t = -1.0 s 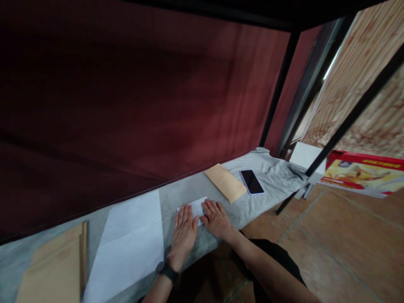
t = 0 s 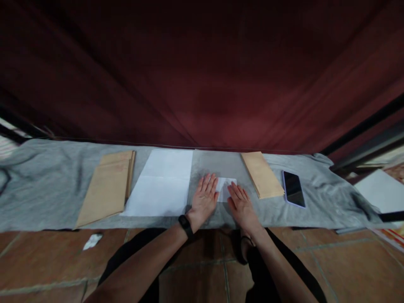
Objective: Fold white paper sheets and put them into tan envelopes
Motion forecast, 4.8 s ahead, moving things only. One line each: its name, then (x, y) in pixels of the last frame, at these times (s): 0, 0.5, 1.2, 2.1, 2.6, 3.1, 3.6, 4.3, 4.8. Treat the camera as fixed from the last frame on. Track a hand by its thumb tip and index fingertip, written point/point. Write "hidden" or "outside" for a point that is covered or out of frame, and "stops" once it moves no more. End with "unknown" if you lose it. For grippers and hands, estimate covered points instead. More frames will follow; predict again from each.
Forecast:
small folded white paper: (222, 189) (222, 189) (220, 189) (225, 181) (224, 187) (222, 190) stops
left hand: (218, 193)/(217, 179) (217, 193)/(216, 181) (212, 183)/(213, 176) (218, 182)/(213, 184) (219, 192)/(216, 193) (214, 197)/(212, 191) (234, 191)/(229, 178) (224, 187)/(220, 174) (232, 220)/(232, 199)
right hand: (231, 200)/(228, 188) (232, 200)/(231, 188) (236, 192)/(236, 189) (242, 177)/(242, 176) (234, 188)/(232, 186) (225, 191)/(226, 180) (222, 199)/(222, 184) (231, 200)/(231, 187) (234, 200)/(231, 188)

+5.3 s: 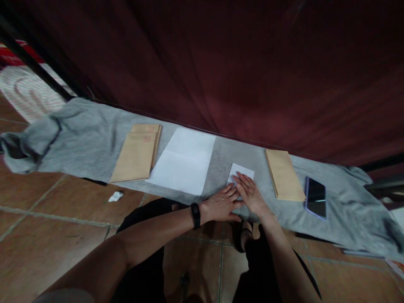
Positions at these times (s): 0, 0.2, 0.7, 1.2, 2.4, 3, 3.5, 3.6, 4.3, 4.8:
small folded white paper: (240, 182) (240, 181) (240, 181) (240, 181) (240, 177) (238, 178) (237, 179) (237, 179) (248, 169) (238, 167)
left hand: (240, 221)/(247, 202) (240, 222)/(248, 204) (242, 224)/(251, 204) (242, 224)/(251, 206) (238, 193)/(238, 178) (232, 188)/(235, 175) (230, 185)/(229, 170) (230, 185)/(229, 170) (244, 183)/(243, 168) (237, 175)/(235, 177)
right hand: (238, 187)/(232, 178) (238, 180)/(234, 172) (243, 172)/(244, 163) (238, 185)/(233, 176) (252, 181)/(252, 184) (235, 181)/(236, 172) (249, 180)/(254, 172) (253, 181)/(254, 175) (267, 173)/(261, 176) (253, 178)/(254, 172)

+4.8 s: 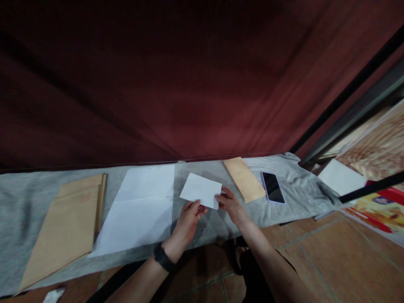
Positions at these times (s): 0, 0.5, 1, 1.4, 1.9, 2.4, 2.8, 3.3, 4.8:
small folded white paper: (201, 191) (206, 204) stops
left hand: (201, 200)/(201, 202) (190, 208)/(188, 195) (204, 210)/(205, 198) (204, 214)/(207, 197) (200, 213)/(196, 196) (200, 211)/(195, 196) (210, 226)/(208, 208) (211, 230)/(210, 212) (205, 217)/(205, 203)
right hand: (217, 196)/(218, 188) (221, 203)/(219, 194) (219, 200)/(217, 194) (205, 210)/(206, 198) (210, 209)/(215, 195) (213, 208)/(218, 194) (214, 208)/(219, 195) (218, 211)/(222, 197) (216, 211)/(213, 200)

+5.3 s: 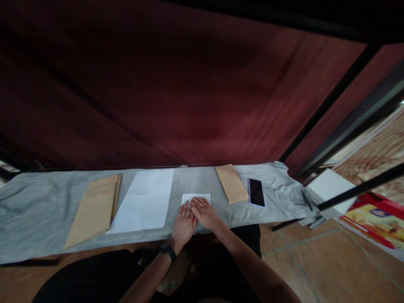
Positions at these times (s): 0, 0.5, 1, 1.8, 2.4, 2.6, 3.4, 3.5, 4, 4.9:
left hand: (196, 217)/(196, 207) (199, 219)/(196, 206) (203, 204)/(202, 195) (188, 217)/(186, 203) (200, 223)/(202, 209) (200, 223)/(202, 209) (199, 213)/(197, 202) (200, 214)/(198, 204) (197, 218)/(198, 205) (197, 205)/(199, 193)
right hand: (195, 210)/(192, 202) (203, 209)/(202, 199) (203, 219)/(202, 207) (207, 212)/(207, 200) (205, 201)/(204, 193) (205, 198)/(203, 193) (211, 203)/(211, 205) (212, 205)/(212, 205) (199, 206)/(198, 196) (198, 200)/(197, 191)

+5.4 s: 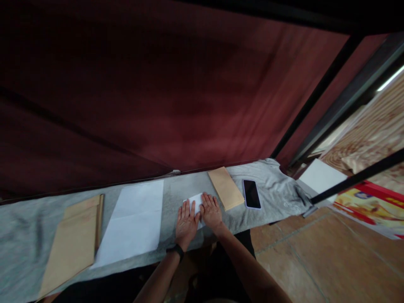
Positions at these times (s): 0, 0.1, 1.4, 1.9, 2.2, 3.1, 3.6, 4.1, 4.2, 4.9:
small folded white paper: (196, 211) (196, 212) (197, 211) (196, 210) (195, 210) (199, 212) (201, 215) stops
left hand: (197, 215)/(194, 203) (197, 215)/(194, 203) (201, 239)/(200, 223) (201, 239)/(198, 225) (193, 224)/(191, 213) (201, 228)/(210, 219) (203, 225)/(203, 212) (193, 227)/(191, 213) (191, 227)/(189, 213) (202, 228)/(205, 214)
right hand: (202, 206)/(202, 196) (202, 210)/(203, 199) (202, 228)/(202, 214) (192, 213)/(191, 202) (199, 213)/(201, 201) (211, 207)/(208, 205) (212, 217)/(211, 206) (210, 224)/(211, 210) (211, 224)/(213, 210) (201, 222)/(199, 210)

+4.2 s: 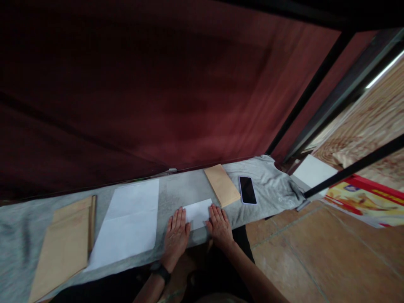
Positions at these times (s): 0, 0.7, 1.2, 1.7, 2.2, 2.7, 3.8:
small folded white paper: (198, 215) (198, 212) (199, 214) (200, 213) (199, 212) (191, 208) (197, 209)
left hand: (188, 225)/(185, 211) (199, 226)/(202, 212) (194, 224)/(190, 211) (197, 225)/(190, 211) (201, 227)/(195, 211) (187, 208)/(193, 208) (202, 215)/(201, 204)
right hand: (208, 221)/(209, 208) (197, 219)/(195, 208) (204, 215)/(206, 203) (215, 220)/(213, 208) (210, 210)/(208, 210) (209, 209)/(208, 207) (208, 216)/(209, 222)

